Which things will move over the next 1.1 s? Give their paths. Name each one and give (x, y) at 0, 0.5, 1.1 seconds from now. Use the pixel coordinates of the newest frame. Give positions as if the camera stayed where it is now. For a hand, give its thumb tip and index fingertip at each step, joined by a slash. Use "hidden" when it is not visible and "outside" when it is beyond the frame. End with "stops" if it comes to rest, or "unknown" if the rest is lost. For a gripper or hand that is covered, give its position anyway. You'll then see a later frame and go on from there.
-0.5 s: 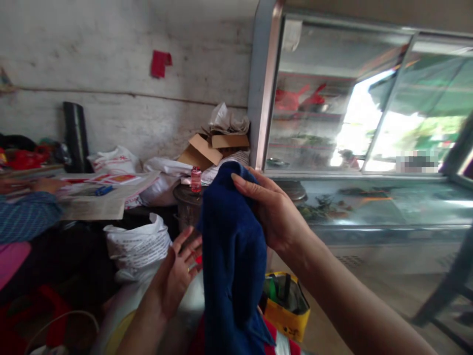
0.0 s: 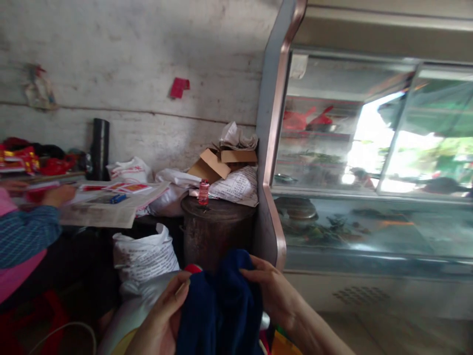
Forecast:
dark blue garment: (220, 311) (232, 315) (241, 293)
left hand: (189, 282)/(189, 278) (187, 280)/(193, 268) (207, 257)/(203, 241)
right hand: (238, 271)/(235, 261) (255, 250)/(252, 237) (267, 213)/(259, 203)

